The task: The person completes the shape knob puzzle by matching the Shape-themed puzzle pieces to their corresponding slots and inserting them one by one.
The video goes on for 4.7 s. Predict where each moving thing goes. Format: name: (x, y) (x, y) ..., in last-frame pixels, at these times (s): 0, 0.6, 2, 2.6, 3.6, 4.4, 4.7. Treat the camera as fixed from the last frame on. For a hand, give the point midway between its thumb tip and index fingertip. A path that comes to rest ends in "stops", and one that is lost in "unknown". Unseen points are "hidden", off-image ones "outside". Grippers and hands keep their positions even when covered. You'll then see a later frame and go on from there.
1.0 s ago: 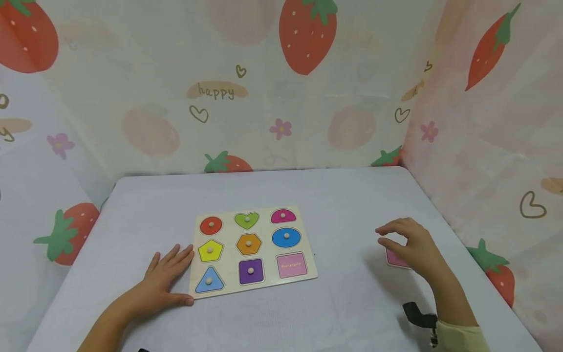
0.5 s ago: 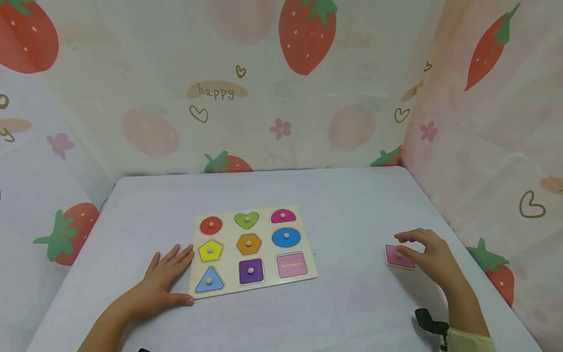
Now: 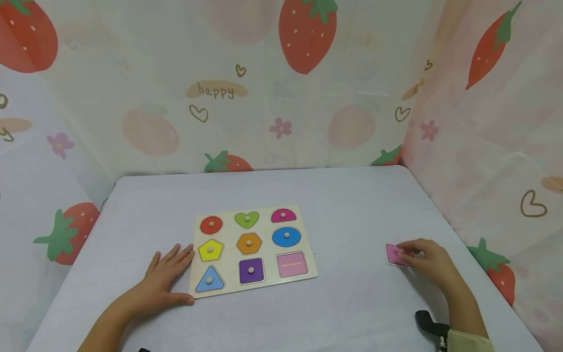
pink rectangle knob puzzle piece: (400, 255) (400, 255) (356, 235) (321, 239) (295, 257) (291, 263) (291, 264)
right hand: (385, 247) (386, 250) (346, 231) (314, 235) (289, 252) (285, 258) (284, 259)

